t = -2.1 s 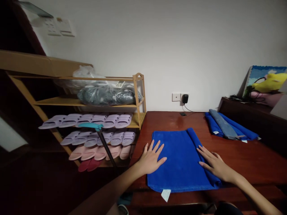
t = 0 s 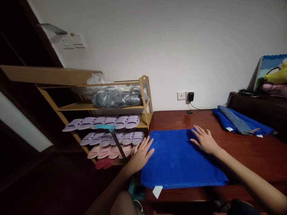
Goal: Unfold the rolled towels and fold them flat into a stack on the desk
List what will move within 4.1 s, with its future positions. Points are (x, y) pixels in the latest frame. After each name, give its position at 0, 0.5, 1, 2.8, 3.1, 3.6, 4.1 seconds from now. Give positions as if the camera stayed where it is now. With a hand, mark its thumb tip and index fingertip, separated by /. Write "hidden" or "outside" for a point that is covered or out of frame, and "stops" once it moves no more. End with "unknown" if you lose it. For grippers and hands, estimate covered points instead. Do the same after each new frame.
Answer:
bright blue towel: (179, 156) (180, 157) (178, 158) (197, 159) (198, 161) (200, 163) (196, 161)
left hand: (153, 150)/(153, 140) (145, 173)/(138, 181) (157, 169)/(158, 172) (158, 155)/(159, 144) (157, 155)/(159, 143) (157, 157)/(158, 144) (154, 149)/(156, 140)

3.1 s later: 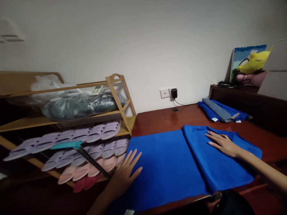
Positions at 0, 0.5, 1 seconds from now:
left hand: (140, 168)/(142, 153) (139, 171)/(141, 154) (136, 162)/(138, 150)
right hand: (211, 144)/(205, 135) (236, 137)/(234, 133) (233, 130)/(234, 126)

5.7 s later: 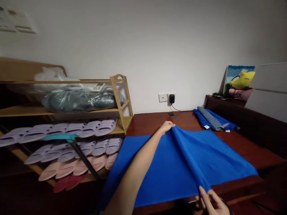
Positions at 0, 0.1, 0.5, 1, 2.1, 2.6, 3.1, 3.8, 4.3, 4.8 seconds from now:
bright blue towel: (179, 160) (178, 159) (173, 156) (172, 140) (164, 122) (149, 146) (154, 187) (160, 165) stops
left hand: (178, 125)/(174, 128) (174, 121)/(172, 124) (159, 108)/(157, 106) (142, 100)/(142, 96) (118, 87)/(117, 85) (47, 78)/(38, 60) (90, 122)/(89, 111) (134, 129)/(135, 130) (137, 129)/(138, 128) (151, 137)/(149, 131)

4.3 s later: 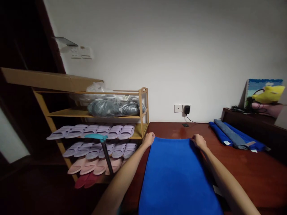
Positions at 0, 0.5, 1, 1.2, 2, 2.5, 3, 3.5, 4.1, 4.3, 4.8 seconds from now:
bright blue towel: (176, 174) (176, 176) (174, 168) (170, 165) (174, 172) (172, 164) (172, 156) (167, 144) (165, 135) stops
left hand: (155, 136)/(156, 135) (168, 146)/(166, 139) (159, 194)/(163, 168) (159, 182)/(162, 162) outside/(166, 193) outside/(164, 181) (171, 189)/(171, 170) (167, 168)/(164, 154) (163, 149)/(162, 142) (159, 144)/(158, 138) (159, 146)/(158, 141)
right hand: (191, 139)/(193, 139) (177, 145)/(179, 139) (183, 176)/(185, 161) (180, 167)/(183, 153) outside/(185, 187) (193, 201)/(184, 179) (180, 189)/(182, 176) (174, 173)/(178, 158) (170, 155)/(173, 146) (172, 149)/(175, 141) (175, 149)/(179, 147)

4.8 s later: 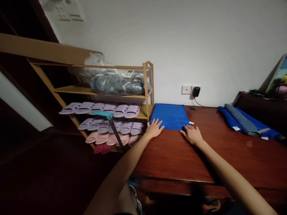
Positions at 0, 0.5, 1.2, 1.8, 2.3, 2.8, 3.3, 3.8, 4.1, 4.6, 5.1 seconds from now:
grey-blue HAPPY LIFE towel: (241, 120) (241, 120) (240, 116) (227, 133) (204, 162) (199, 157) (175, 159) (178, 166) (181, 172) (177, 151) (177, 154)
left hand: (164, 126)/(162, 121) (164, 125)/(162, 120) (162, 123)/(160, 119) (162, 124)/(160, 119) (199, 162)/(202, 152) (201, 198)/(207, 190) (136, 161)/(149, 165) (146, 171)/(156, 155) (145, 152)/(154, 151) (172, 122)/(177, 122) (173, 134)/(168, 137)
right hand: (181, 130)/(184, 128) (227, 126)/(230, 123) (250, 129)/(255, 130) (222, 149)/(219, 142) (216, 184)/(211, 167) (217, 160)/(205, 152) (222, 173)/(210, 157) (214, 184)/(205, 162) (213, 205)/(212, 184) (177, 186)/(172, 173) (184, 189)/(174, 178)

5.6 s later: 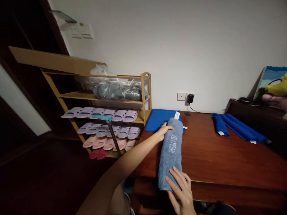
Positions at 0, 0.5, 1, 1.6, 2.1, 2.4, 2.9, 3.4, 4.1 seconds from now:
left hand: (175, 130)/(174, 125) (176, 122)/(173, 117) (171, 121)/(171, 121) (164, 127)/(163, 125) (149, 141)/(150, 134) (154, 157)/(159, 151) (156, 150)/(159, 146) (149, 171)/(154, 169) (148, 186)/(154, 168)
right hand: (173, 189)/(166, 179) (187, 159)/(192, 142) (178, 135)/(178, 130) (174, 135)/(174, 132) (173, 158)/(170, 149) (162, 185)/(161, 170) (167, 177)/(165, 177) (170, 175)/(165, 162) (158, 183)/(160, 177)

